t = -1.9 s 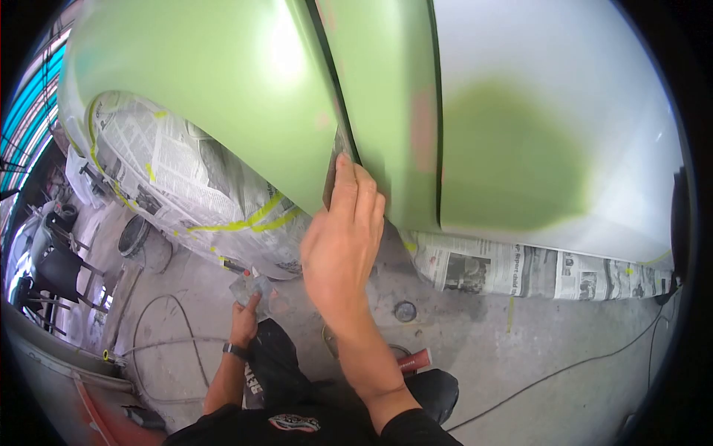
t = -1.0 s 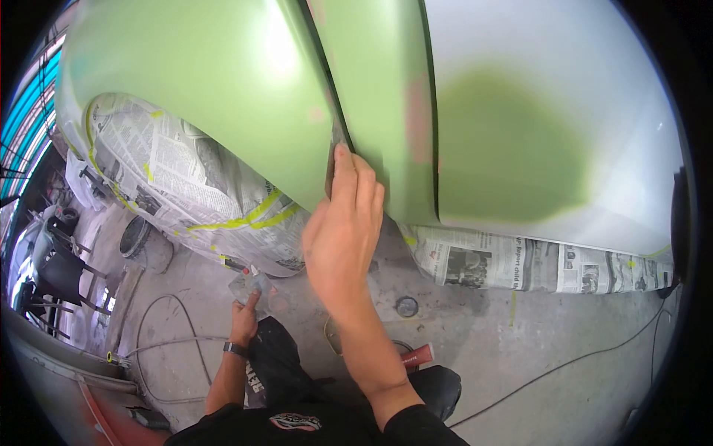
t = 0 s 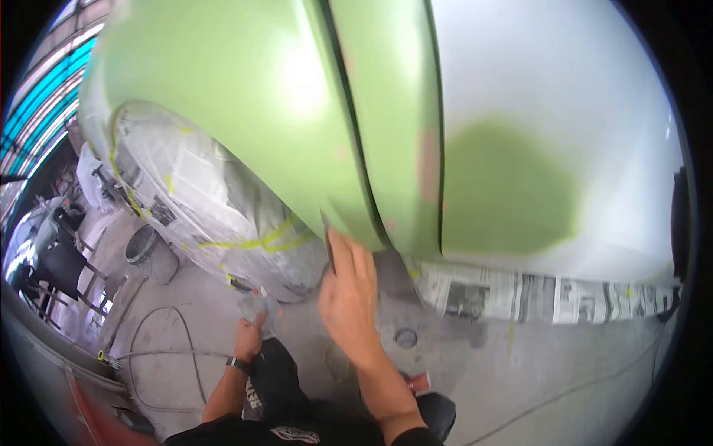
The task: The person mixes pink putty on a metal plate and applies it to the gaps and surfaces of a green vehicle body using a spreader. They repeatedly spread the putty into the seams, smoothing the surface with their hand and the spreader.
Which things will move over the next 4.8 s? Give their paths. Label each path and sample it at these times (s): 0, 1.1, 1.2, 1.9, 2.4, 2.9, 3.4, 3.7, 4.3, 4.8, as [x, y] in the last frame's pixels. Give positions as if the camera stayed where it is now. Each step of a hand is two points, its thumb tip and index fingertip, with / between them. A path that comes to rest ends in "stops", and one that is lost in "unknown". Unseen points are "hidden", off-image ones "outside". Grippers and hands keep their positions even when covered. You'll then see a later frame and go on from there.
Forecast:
flat metal putty spreader: [329, 243] [352, 288] [355, 295] [365, 287] [337, 290] [317, 285] [314, 280] [293, 277] [278, 273] [276, 275]
metal mixing plate with pink putty: [258, 308] [268, 313] [267, 313] [274, 319] [265, 323] [250, 296] [267, 302] [267, 312] [252, 308] [252, 309]
left hand: [262, 311]/[264, 309] [274, 317]/[276, 314] [271, 317]/[274, 315] [276, 319]/[278, 315] [268, 324]/[270, 317] [247, 296]/[249, 288] [265, 306]/[273, 293] [264, 316]/[271, 302] [249, 309]/[259, 300] [248, 310]/[257, 301]
right hand: [338, 269]/[335, 230] [358, 299]/[350, 278] [357, 301]/[348, 280] [382, 291]/[381, 270] [345, 299]/[343, 278] [325, 295]/[320, 274] [330, 286]/[327, 272] [309, 282]/[304, 270] [233, 71]/[274, 17] [243, 104]/[278, 54]

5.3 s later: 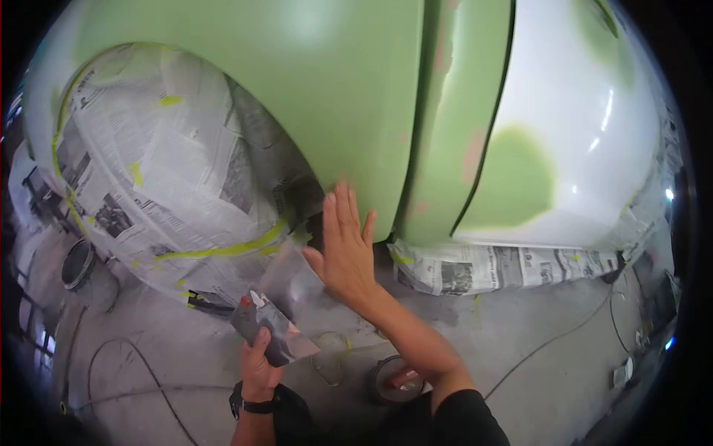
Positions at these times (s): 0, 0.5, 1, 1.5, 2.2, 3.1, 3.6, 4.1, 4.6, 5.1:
flat metal putty spreader: [287, 279] [353, 287] [380, 298] [380, 322] [406, 317] [502, 290] outside hidden hidden outside
metal mixing plate with pink putty: [269, 327] [321, 325] [318, 349] [300, 366] [326, 294] outside outside hidden hidden hidden
left hand: [263, 330]/[266, 313] [318, 328]/[321, 315] [317, 353]/[313, 341] [299, 364]/[288, 355] [333, 289]/[317, 307] outside/[202, 20] unknown
right hand: [306, 248]/[331, 195] [371, 321]/[358, 323] [397, 294]/[383, 305] [388, 321]/[374, 320] [406, 315]/[397, 308] [519, 310]/[486, 247] [441, 11]/outside unknown

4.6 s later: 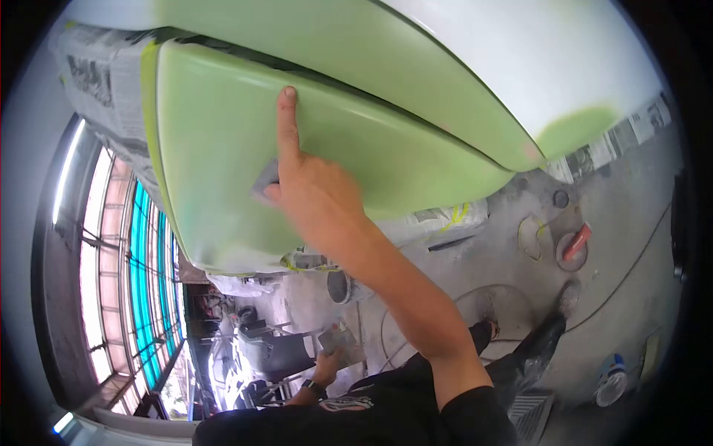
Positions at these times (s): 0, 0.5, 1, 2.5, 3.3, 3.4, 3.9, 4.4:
flat metal putty spreader: [271, 185] [369, 199] [405, 210] [377, 211] [273, 192] [280, 228] [471, 302] [418, 319]
metal mixing plate with pink putty: [340, 345] [347, 351] [354, 348] [375, 354] [379, 360] [380, 357] [357, 315] [344, 320]
left hand: [341, 346]/[344, 344] [350, 352]/[351, 351] [360, 351]/[360, 352] [378, 353]/[378, 355] [384, 364]/[387, 369] [383, 359]/[387, 362] [356, 322]/[362, 323] [344, 326]/[343, 330]
right hand: [281, 192]/[297, 97] [368, 199]/[417, 131] [404, 204]/[454, 151] [374, 199]/[407, 121] [269, 192]/[284, 91] [283, 219]/[286, 130] [486, 295]/[488, 283] [427, 317]/[429, 306]

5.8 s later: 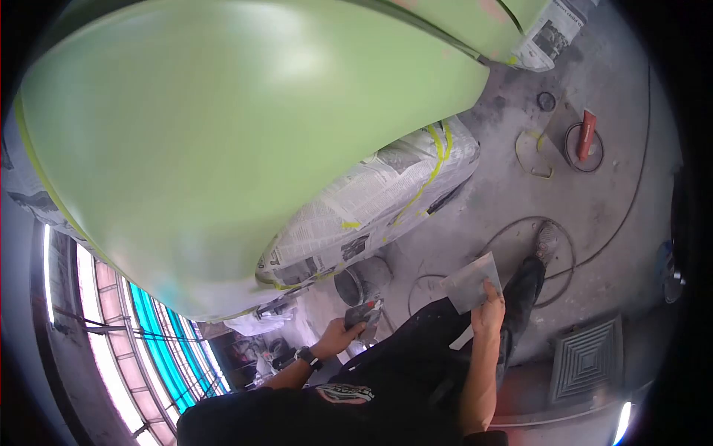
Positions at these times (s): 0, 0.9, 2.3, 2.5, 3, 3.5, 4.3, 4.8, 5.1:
flat metal putty spreader: [472, 283] [450, 280] [414, 272] [412, 290] [372, 266] [325, 282] [318, 272] [365, 274] [349, 217]
metal mixing plate with pink putty: [363, 318] [336, 325] [324, 313] [304, 298] [241, 264] [219, 271] [224, 268] [120, 249] [118, 243]
left hand: [364, 323]/[360, 329] [338, 334]/[335, 341] [326, 324]/[330, 328] [312, 310]/[317, 303] [239, 277]/[237, 251] [231, 290]/[230, 266] [235, 283]/[236, 264] [114, 258]/[114, 240] [112, 250]/[112, 233]
right hand: [487, 281]/[488, 272] [465, 278]/[466, 269] [418, 280]/[415, 262] [413, 293]/[401, 275] [362, 305]/[341, 279] [327, 324]/[292, 297] [314, 319]/[280, 289] [356, 294]/[331, 271] [360, 246]/[332, 216]

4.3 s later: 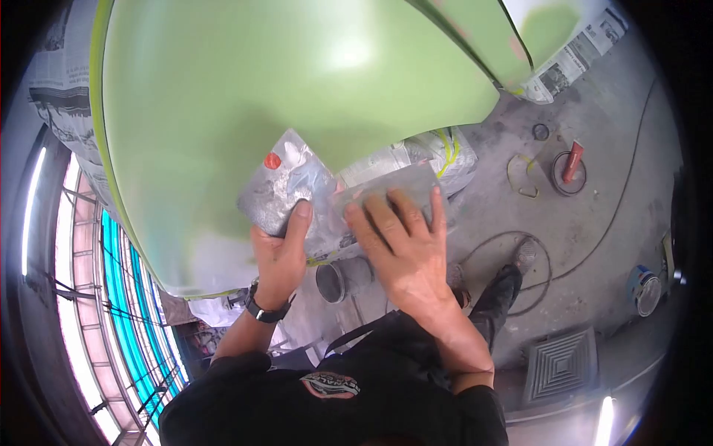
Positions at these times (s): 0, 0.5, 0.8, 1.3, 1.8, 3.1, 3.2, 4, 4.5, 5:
flat metal putty spreader: [390, 198] [409, 220] [414, 163] [399, 175] [385, 93] [407, 78] [407, 78] [392, 75] [393, 82] [423, 230]
metal mixing plate with pink putty: [292, 192] [149, 174] [139, 174] stops
left hand: [302, 206]/[303, 191] [141, 180]/[142, 165] [132, 179]/[134, 163] [134, 183]/[139, 166] [133, 182]/[141, 169] [127, 180]/[135, 169] [127, 179]/[135, 168] [129, 179]/[136, 165] stops
right hand: [373, 246]/[355, 210] [397, 238]/[382, 213] [416, 189]/[403, 159] [395, 194]/[380, 166] [369, 125]/[362, 94] [387, 98]/[376, 71] [387, 102]/[375, 76] [368, 99]/[354, 77] [369, 103]/[356, 84] [424, 239]/[413, 227]

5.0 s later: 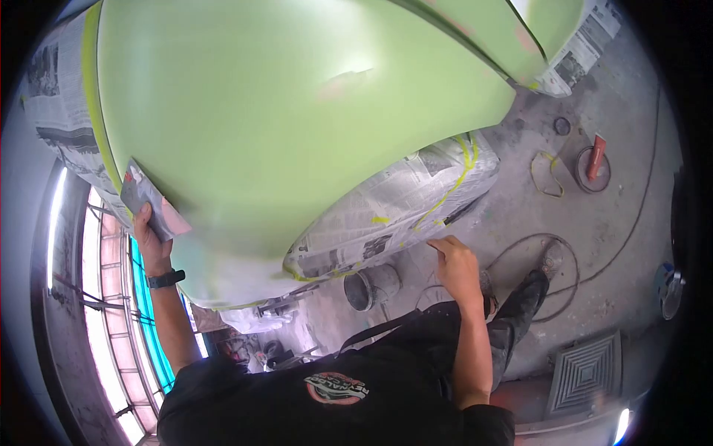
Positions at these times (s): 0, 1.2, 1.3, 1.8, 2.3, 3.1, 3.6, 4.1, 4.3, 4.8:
flat metal putty spreader: [441, 245] [537, 308] [557, 333] [544, 406] [500, 339] [462, 293] [485, 273] [523, 215] [527, 201] [543, 173]
metal mixing plate with pink putty: [150, 202] [156, 198] [156, 200] [389, 276] [364, 328] [374, 307] [386, 281] [211, 266] [206, 267] [211, 261]
left hand: [143, 205]/[149, 190] [154, 203]/[158, 191] [155, 206]/[156, 193] [385, 279]/[385, 278] [363, 328]/[366, 330] [375, 315]/[370, 321] [387, 286]/[386, 278] [207, 281]/[197, 265] [203, 279]/[191, 270] [208, 277]/[196, 264]
right hand: [442, 255]/[430, 242] [535, 312]/[537, 298] [559, 331]/[563, 321] [546, 403]/[550, 396] [499, 347]/[506, 332] [470, 285]/[472, 277] [493, 270]/[493, 261] [530, 213]/[535, 205] [534, 199]/[537, 189] [549, 179]/[553, 168]

